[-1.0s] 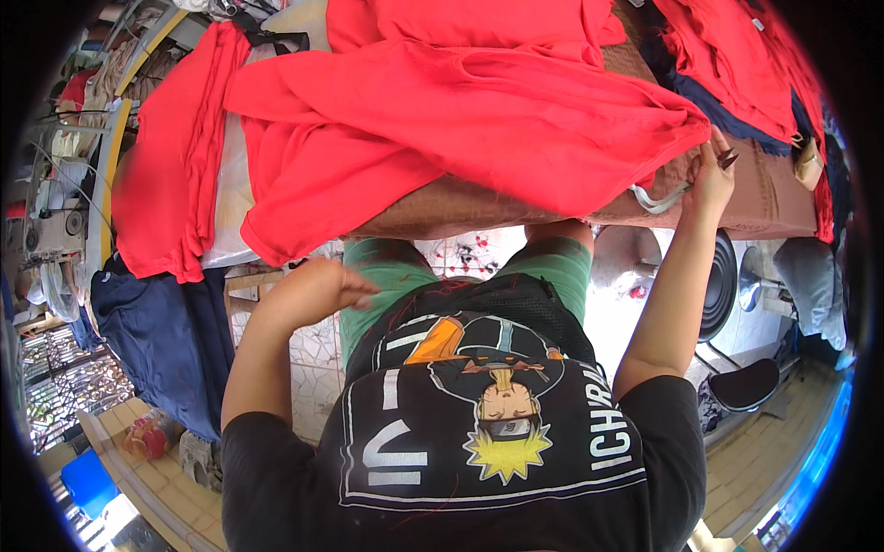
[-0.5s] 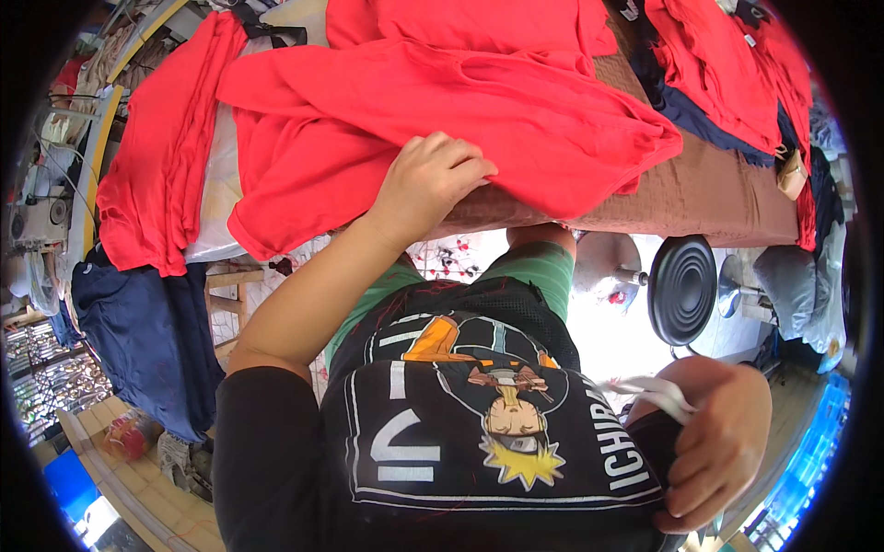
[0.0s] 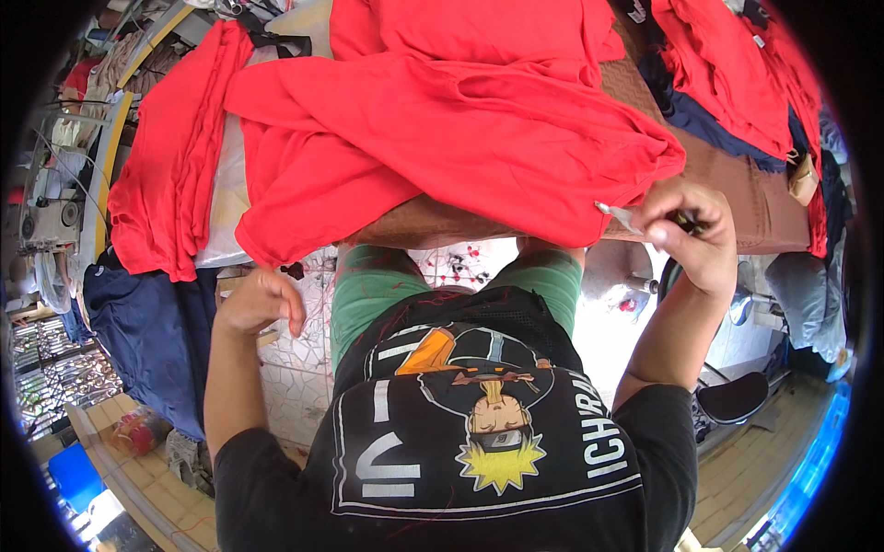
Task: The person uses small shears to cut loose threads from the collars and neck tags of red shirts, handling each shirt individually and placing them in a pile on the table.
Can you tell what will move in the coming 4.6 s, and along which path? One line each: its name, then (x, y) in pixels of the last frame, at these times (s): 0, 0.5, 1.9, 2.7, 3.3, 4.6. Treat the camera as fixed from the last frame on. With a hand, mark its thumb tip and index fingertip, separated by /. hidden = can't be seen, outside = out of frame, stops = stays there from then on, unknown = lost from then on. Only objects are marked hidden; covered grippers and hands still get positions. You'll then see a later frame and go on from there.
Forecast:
small dark thread shears: (687, 221) (572, 136) (712, 248) (551, 157) (563, 159) (567, 199)
red long-sleeved shirt: (449, 138) (451, 137) (461, 153) (425, 129) (441, 137) (458, 150)
left hand: (279, 310)/(289, 314) (281, 370)/(267, 365) (429, 275)/(417, 256) outside (465, 161)/(475, 111) (504, 190)/(513, 148)
right hand: (646, 237)/(646, 228) (565, 129)/(561, 112) (676, 246)/(667, 217) (528, 161)/(525, 131) (513, 158)/(510, 143) (520, 192)/(519, 185)

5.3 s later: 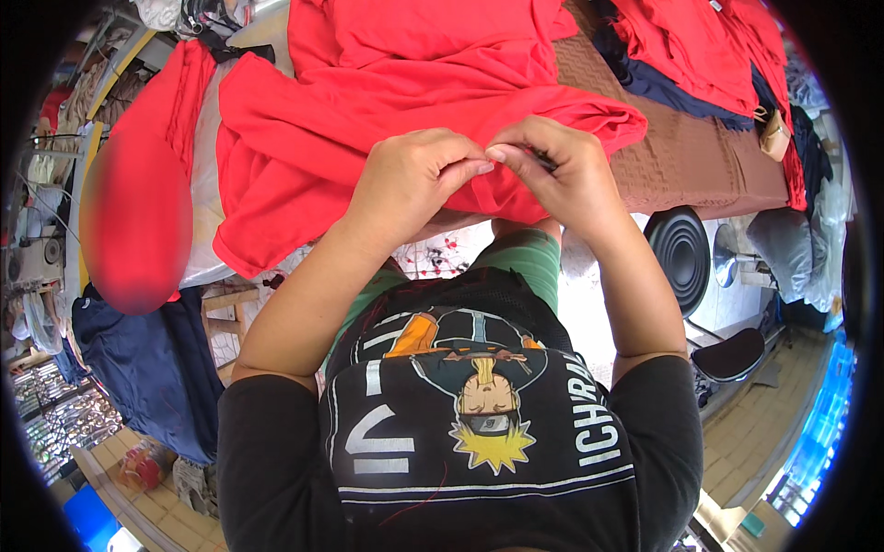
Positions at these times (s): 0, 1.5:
red long-sleeved shirt: (428, 131) (427, 161)
left hand: (479, 169)/(478, 154) (436, 203)/(427, 192)
right hand: (499, 160)/(499, 146) (532, 186)/(528, 161)

